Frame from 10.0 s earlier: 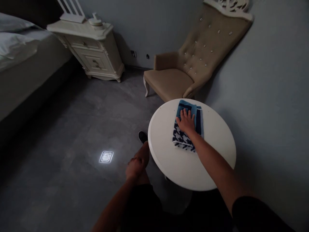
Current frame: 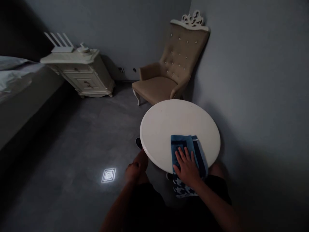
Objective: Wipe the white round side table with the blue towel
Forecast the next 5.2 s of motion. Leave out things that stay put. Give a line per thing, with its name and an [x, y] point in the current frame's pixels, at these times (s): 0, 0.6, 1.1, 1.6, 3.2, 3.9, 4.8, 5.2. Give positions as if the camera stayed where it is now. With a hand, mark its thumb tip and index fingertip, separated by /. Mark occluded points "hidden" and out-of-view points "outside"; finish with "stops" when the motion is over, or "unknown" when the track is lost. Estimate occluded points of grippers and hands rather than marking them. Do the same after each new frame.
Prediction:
blue patterned towel: [188, 164] [182, 124] [179, 111] [194, 159] [199, 155] [194, 124] [208, 146] [212, 157]
right hand: [173, 164]/[173, 150] [170, 120]/[171, 113] [168, 105]/[171, 101] [179, 152]/[178, 140] [184, 149]/[185, 135] [182, 120]/[184, 113] [195, 140]/[196, 130] [200, 156]/[199, 143]

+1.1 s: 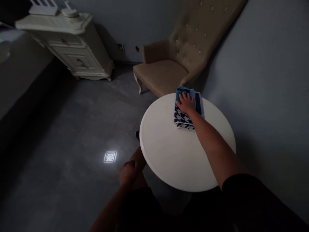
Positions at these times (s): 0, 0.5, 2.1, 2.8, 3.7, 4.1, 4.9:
blue patterned towel: [189, 108] [204, 174] [210, 170] [206, 128] [221, 158] [226, 174] [213, 115]
right hand: [176, 101]/[180, 95] [185, 163]/[186, 147] [192, 159]/[195, 142] [191, 121]/[195, 112] [205, 148]/[208, 135] [210, 169]/[211, 153] [204, 104]/[208, 98]

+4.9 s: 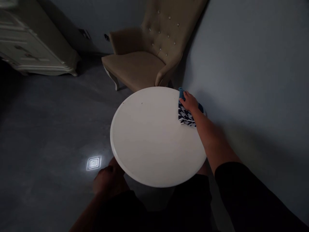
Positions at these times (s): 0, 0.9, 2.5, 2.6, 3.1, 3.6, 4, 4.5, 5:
blue patterned towel: [189, 108] [204, 155] [181, 105] [188, 109] [160, 110] [137, 117] [198, 123] [178, 131] [128, 139]
right hand: [180, 98]/[184, 91] [192, 149]/[195, 135] [171, 95]/[174, 89] [179, 97]/[182, 92] [148, 101]/[154, 95] [119, 112]/[122, 102] [187, 113]/[191, 107] [165, 123]/[171, 114] [105, 137]/[110, 122]

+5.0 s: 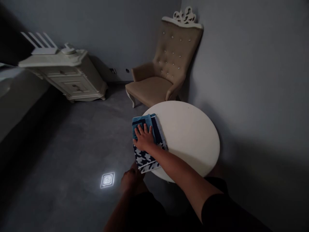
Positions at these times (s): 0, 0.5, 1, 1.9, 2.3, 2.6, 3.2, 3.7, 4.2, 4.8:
blue patterned towel: [149, 142] [206, 134] [190, 144] [198, 144] [212, 149] [169, 156] [189, 155] [213, 154] [154, 158] [214, 152]
right hand: [134, 139]/[136, 128] [194, 127]/[196, 120] [177, 137]/[181, 128] [186, 137]/[187, 129] [203, 139]/[207, 132] [153, 151]/[156, 139] [175, 148]/[176, 137] [202, 145]/[206, 137] [139, 166]/[140, 151] [205, 150]/[205, 140]

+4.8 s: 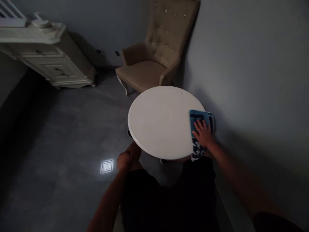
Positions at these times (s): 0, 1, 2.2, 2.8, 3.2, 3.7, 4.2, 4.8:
blue patterned towel: [201, 133] [142, 139] [192, 108] [198, 129] [190, 103] [193, 124] [189, 135] [182, 100]
right hand: [194, 131]/[194, 123] [129, 142]/[125, 135] [183, 102]/[185, 97] [188, 123]/[188, 115] [181, 96]/[183, 92] [182, 119]/[182, 110] [177, 130]/[176, 118] [172, 94]/[175, 89]

